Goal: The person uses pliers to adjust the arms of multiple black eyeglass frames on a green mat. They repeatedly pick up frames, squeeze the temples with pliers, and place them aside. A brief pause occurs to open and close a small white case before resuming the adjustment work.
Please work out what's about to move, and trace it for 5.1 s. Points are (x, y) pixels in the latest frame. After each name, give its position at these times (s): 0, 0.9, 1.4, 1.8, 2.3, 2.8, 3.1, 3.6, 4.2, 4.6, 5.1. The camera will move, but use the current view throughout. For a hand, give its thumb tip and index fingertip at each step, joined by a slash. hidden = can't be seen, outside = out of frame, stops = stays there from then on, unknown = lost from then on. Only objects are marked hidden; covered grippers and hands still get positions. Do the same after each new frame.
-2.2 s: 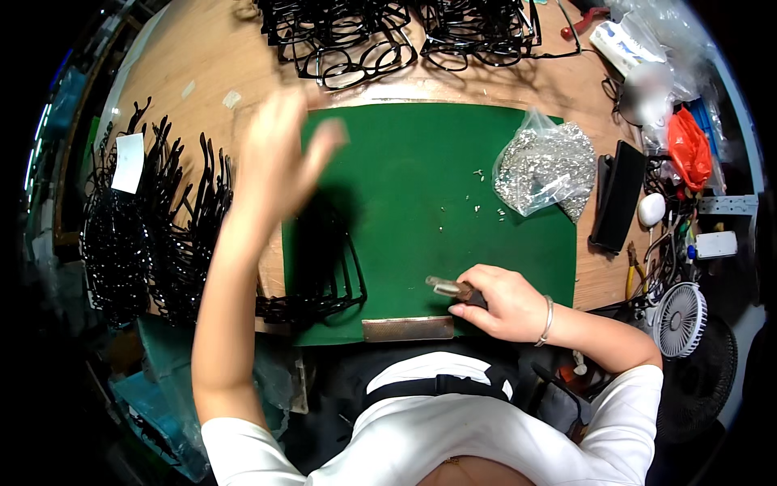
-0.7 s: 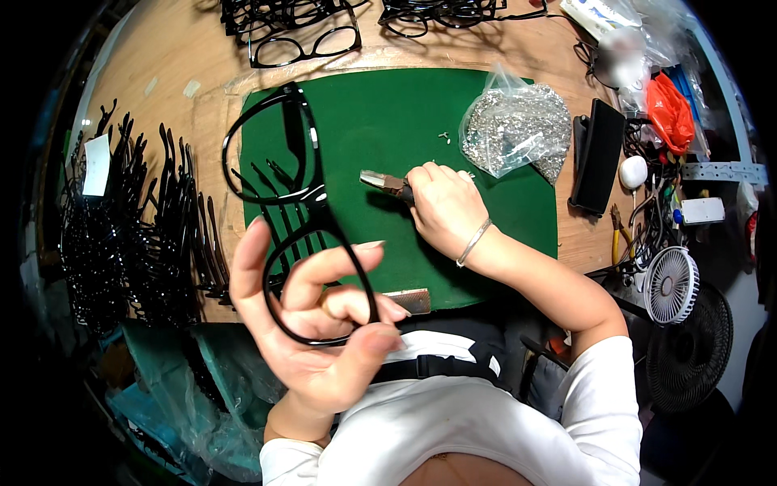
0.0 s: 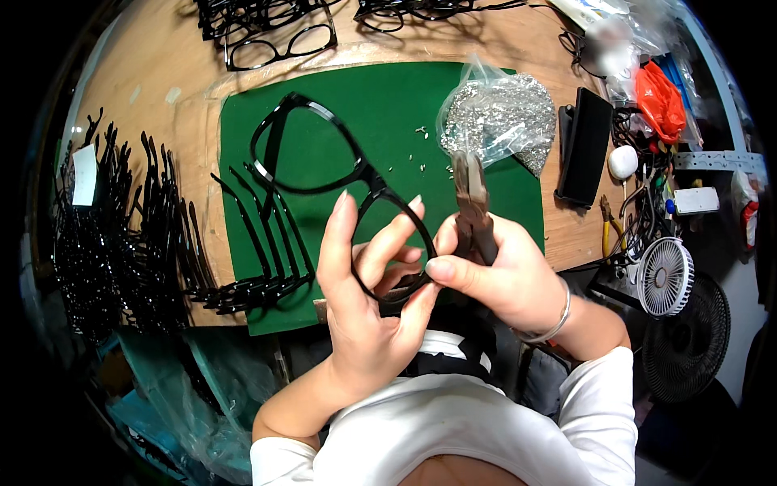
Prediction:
black-handled pliers: (474, 207) (439, 312) (422, 228) (419, 243) (378, 164) (375, 153) (455, 238) (449, 233) (450, 315) (443, 306) (437, 237)
black eyeglass frame: (364, 188) (371, 209) (369, 207) (319, 281) (345, 354) (392, 339) (390, 336) (405, 352) (390, 364) (395, 364) (338, 342)
left hand: (430, 280)/(341, 193) (408, 324)/(334, 212) (407, 317)/(334, 209) (362, 388)/(290, 266) (327, 381)/(358, 381) (416, 349)/(392, 275) (414, 342)/(382, 278) (430, 356)/(411, 284) (402, 373)/(411, 314) (408, 373)/(411, 311) (382, 367)/(364, 315)
right hand: (437, 257)/(438, 254) (434, 342)/(449, 316) (425, 249)/(427, 209) (431, 254)/(426, 214) (402, 185)/(406, 173) (392, 171)/(401, 158) (420, 276)/(425, 264) (423, 280)/(424, 285) (445, 344)/(457, 323) (440, 334)/(464, 306) (434, 257)/(443, 241)

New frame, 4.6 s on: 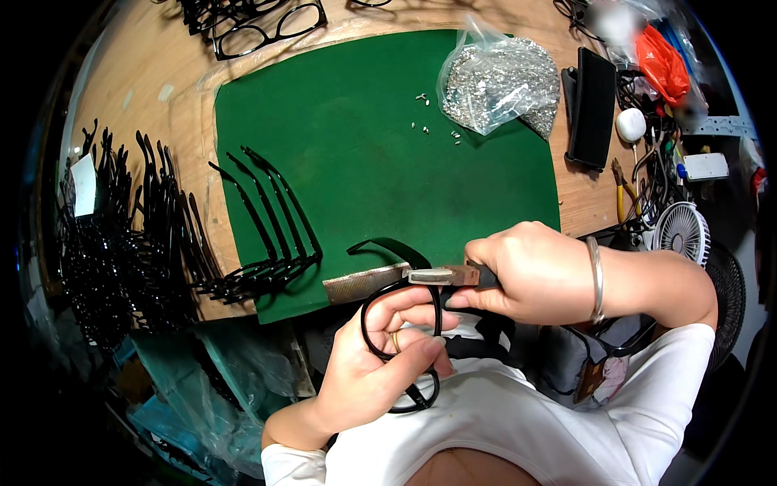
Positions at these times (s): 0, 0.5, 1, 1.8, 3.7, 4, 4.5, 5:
black-handled pliers: (459, 277) (453, 203) (442, 203) (434, 184) (443, 181) stops
black eyeglass frame: (410, 343) (355, 317) (252, 249) hidden hidden hidden hidden hidden
nested stack of black eyeglass frames: (267, 243) (267, 243) (270, 247) (123, 197) hidden hidden hidden hidden
white earbud case: (630, 124) (630, 124) (630, 124) (630, 124) (615, 194) (615, 196) (618, 195) (617, 188)
left hand: (426, 352)/(424, 284) (397, 346)/(372, 288) (288, 284)/(252, 247) (121, 235)/(128, 214) (639, 212)/(622, 167) (641, 213)/(625, 167) (640, 208)/(619, 165) (637, 216)/(621, 163)
right hand: (458, 308)/(481, 277) (445, 228)/(454, 212) (436, 232)/(451, 217) (432, 200)/(441, 162) (626, 224)/(639, 181) (628, 222)/(638, 179) (638, 228)/(650, 195) (629, 221)/(651, 186)

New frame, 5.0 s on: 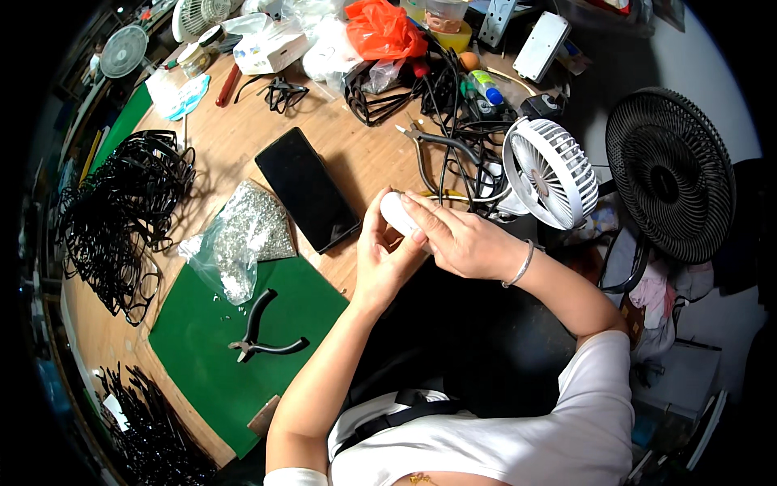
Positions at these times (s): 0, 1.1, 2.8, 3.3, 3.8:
white earbud case: (402, 216) (372, 242) (387, 246) stops
left hand: (423, 233)/(388, 189) (372, 287)/(359, 255) unknown
right hand: (437, 234)/(411, 189) (369, 267)/(382, 252) (277, 410)/(277, 398) stops

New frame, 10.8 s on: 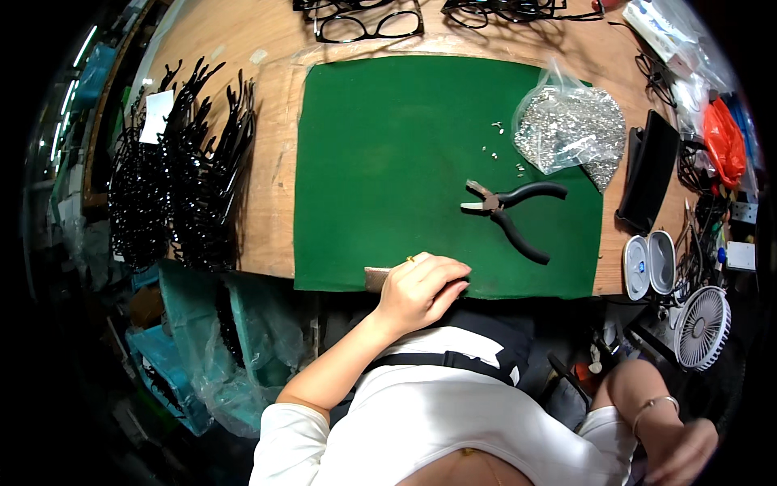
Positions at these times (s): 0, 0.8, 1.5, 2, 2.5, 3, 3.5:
white earbud case: (647, 265) (647, 265) (647, 265) (647, 265) (647, 265) (647, 265) (629, 259)
left hand: (460, 280)/(461, 271) (439, 272)/(444, 265) (438, 270)/(445, 265) (437, 268)/(447, 265) (436, 268)/(448, 267) (436, 269)/(447, 268) (186, 334)/(158, 351)

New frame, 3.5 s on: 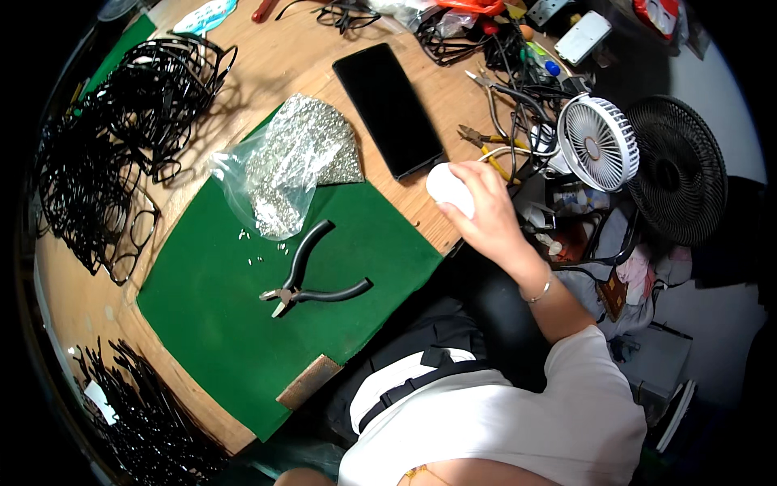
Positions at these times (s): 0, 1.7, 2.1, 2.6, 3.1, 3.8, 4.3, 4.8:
white earbud case: (450, 191) (451, 91) (442, 98) stops
black eyeglass frame: (136, 247) (136, 247) (136, 247) (136, 247) (136, 247) (136, 247) (173, 269) (201, 370)
right hand: (445, 204)/(453, 167) (443, 79)/(461, 59) (441, 111)/(448, 79) (295, 257)/(278, 240) (291, 222)/(277, 211) (298, 207)/(292, 197) (286, 256)/(275, 245) (339, 295)/(329, 268)

